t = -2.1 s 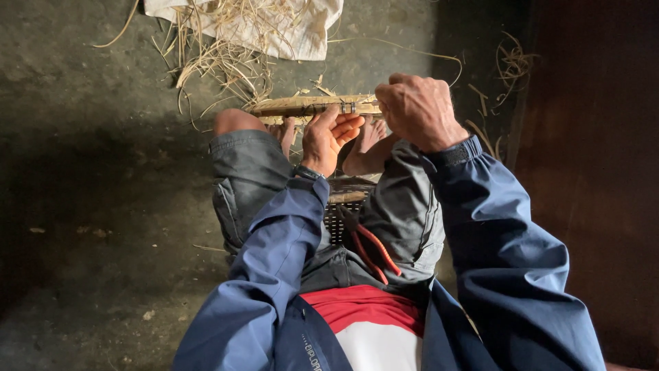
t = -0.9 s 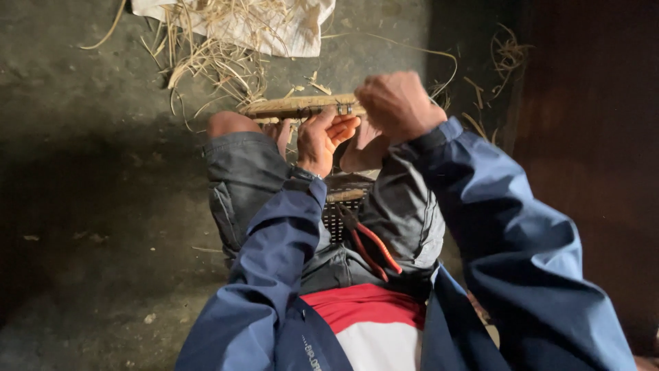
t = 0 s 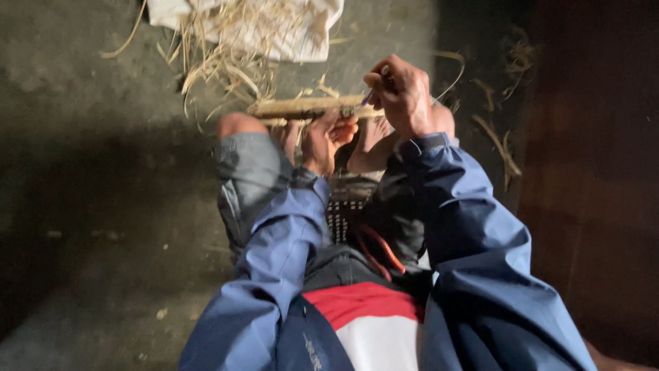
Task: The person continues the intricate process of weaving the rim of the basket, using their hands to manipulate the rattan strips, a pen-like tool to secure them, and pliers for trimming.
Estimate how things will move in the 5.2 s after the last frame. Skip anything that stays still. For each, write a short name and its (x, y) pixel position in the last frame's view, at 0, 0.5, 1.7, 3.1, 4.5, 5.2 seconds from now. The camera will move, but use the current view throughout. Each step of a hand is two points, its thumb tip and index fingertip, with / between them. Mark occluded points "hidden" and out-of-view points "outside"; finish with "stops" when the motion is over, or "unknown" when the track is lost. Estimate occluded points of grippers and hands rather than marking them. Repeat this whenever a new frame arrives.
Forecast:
round woven bamboo basket: (335, 107) (337, 107) (338, 102) (357, 107) (371, 111) (374, 115)
long thin rattan strip: (455, 57) (455, 57) (455, 57) (455, 57) (478, 93) (543, 85)
white and purple pen-like tool: (373, 91) hidden (384, 75) (374, 214) (392, 216) (392, 216)
left hand: (336, 109)/(351, 117) (333, 109)/(344, 113) (369, 110)/(371, 91) (367, 108)/(372, 98) (385, 130)/(383, 124) (372, 124)/(371, 119)
right hand: (369, 75)/(372, 81) (338, 93)/(349, 99) (385, 72)/(384, 75) (376, 218)/(380, 214) (426, 160)/(418, 135) outside

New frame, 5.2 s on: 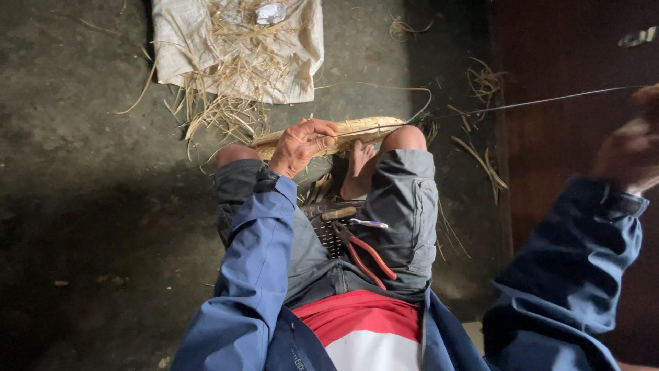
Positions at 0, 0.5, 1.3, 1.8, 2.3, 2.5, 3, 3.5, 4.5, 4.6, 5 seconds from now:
round woven bamboo basket: (335, 134) (328, 136) (324, 139) (324, 140) (324, 139) (324, 137) (327, 135) (336, 132) (350, 129) (348, 129) (342, 129)
long thin rattan strip: (499, 107) (473, 89) (367, 162) (371, 144) (354, 124) (351, 136) (342, 145) (348, 96) (368, 186) (447, 152) (396, 125)
left hand: (334, 141)/(333, 138) (336, 144)/(336, 136) (336, 142)/(333, 124) (317, 139)/(317, 127) (336, 151)/(329, 146) (335, 146)/(336, 141) (343, 171)/(342, 170) (328, 141)/(329, 134) (354, 139)/(356, 139) stops
right hand: (656, 121)/(640, 137) (431, 99)/(437, 81) (340, 127)/(341, 124) (343, 131)/(339, 127) (341, 123)/(341, 119) (336, 126)/(338, 124) (358, 135)/(358, 132) (353, 149)/(356, 153) (471, 281)/(448, 284) (506, 247)/(462, 231) (393, 93)/(388, 92)

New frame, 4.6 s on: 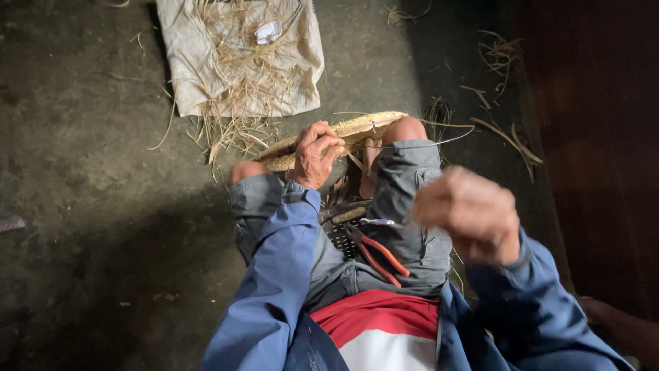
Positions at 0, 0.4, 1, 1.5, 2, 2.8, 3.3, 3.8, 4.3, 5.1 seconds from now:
long thin rattan strip: (438, 142) (381, 122) (383, 136) (378, 145) (432, 140) (432, 138) (448, 121) (456, 100) stops
left hand: (343, 145)/(340, 145) (341, 147)/(339, 146) (342, 151)/(339, 148) (342, 149)/(338, 149) (338, 152)/(335, 138) (327, 156)/(323, 150) (337, 186)/(334, 187) (338, 195)/(334, 193) (328, 169)/(339, 155) (362, 201)/(359, 203)
right hand: (447, 246)/(416, 232) (352, 100)/(347, 99) (338, 117)/(334, 116) (334, 123)/(333, 123) (331, 127)/(333, 124) (332, 133)/(335, 127) (342, 145)/(336, 142) (339, 145)/(344, 141) stops

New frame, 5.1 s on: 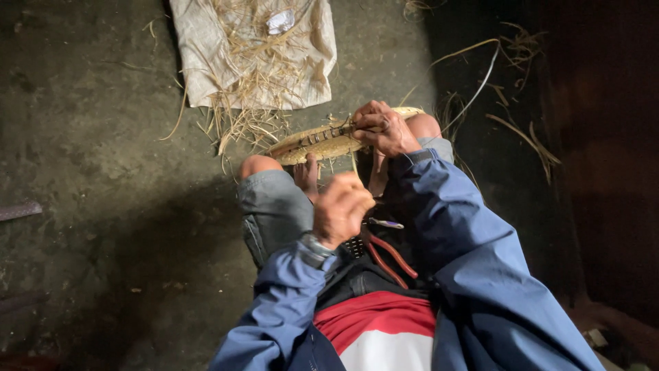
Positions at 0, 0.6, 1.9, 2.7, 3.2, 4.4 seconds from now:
round woven bamboo basket: (341, 136) (343, 136) (341, 134) (333, 134) stops
long thin rattan strip: (479, 91) (483, 90) (485, 119) (477, 128) (478, 129) (463, 134)
left hand: (373, 197)/(370, 199) (291, 129)/(299, 127) (335, 142)/(335, 124) (335, 125)/(324, 126) (335, 123)/(324, 126) (330, 125)/(324, 125)
right hand: (351, 137)/(359, 133) (355, 137)/(358, 134) (400, 96)/(402, 102) (347, 77)/(345, 89) (341, 97)/(338, 109) (355, 100)/(355, 98)

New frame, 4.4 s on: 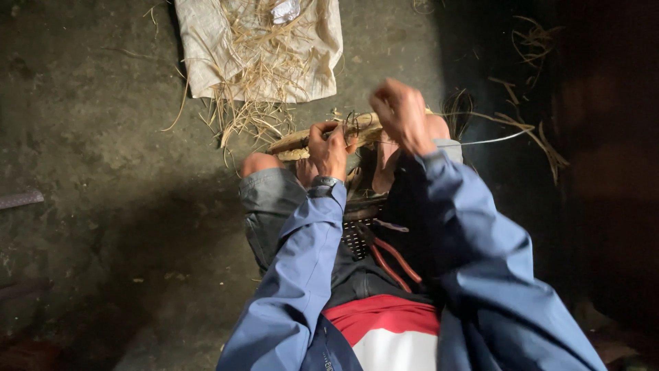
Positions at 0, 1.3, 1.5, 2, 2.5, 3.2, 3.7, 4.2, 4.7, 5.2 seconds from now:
long thin rattan strip: (484, 141) (452, 81) (466, 92) (489, 129) (490, 100) (493, 119) (499, 107) (486, 92) (486, 90) (481, 85)
left hand: (344, 127)/(338, 126) (346, 126)/(340, 125) (346, 126)/(339, 125) (343, 128)/(340, 118) (348, 128)/(349, 120) (344, 137)/(349, 128) (354, 142)/(352, 126) (350, 143)/(354, 125) (352, 144)/(353, 125) (354, 141)/(349, 124)
right hand: (371, 101)/(371, 99) (363, 145)/(362, 149) (354, 159)/(354, 145) (353, 148)/(354, 147) (355, 141)/(354, 139) (363, 146)/(360, 145) (359, 150)/(354, 156) (359, 152)/(359, 156) (359, 150)/(361, 152) (355, 152)/(353, 154)

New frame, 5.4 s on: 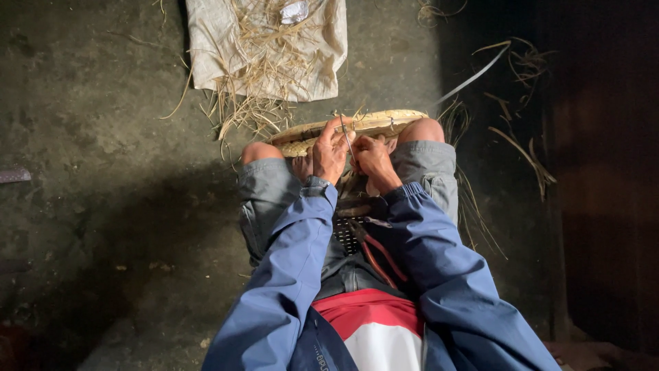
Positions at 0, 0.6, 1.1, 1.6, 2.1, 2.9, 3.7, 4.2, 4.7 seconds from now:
round woven bamboo basket: (349, 127) (347, 127) (344, 126) (336, 135) (337, 141) (334, 145) stops
long thin rattan strip: (472, 79) (442, 74) (440, 75) (432, 79) (437, 87) (429, 94) (427, 93) stops
red-handled pliers: (373, 251) (373, 251) (373, 251) (373, 251) (373, 251) (366, 251) (398, 173) (361, 177) (351, 172)
left hand: (352, 133)/(349, 119) (351, 129)/(347, 119) (348, 132)/(346, 118) (350, 150)/(347, 145) stops
right hand: (354, 149)/(351, 150) (356, 157)/(349, 162) (352, 159)/(347, 163) (348, 175)/(342, 173) (357, 187)/(355, 180) (359, 261)/(363, 256) (385, 182)/(383, 177) (341, 183)/(348, 192) (325, 175)/(336, 187)

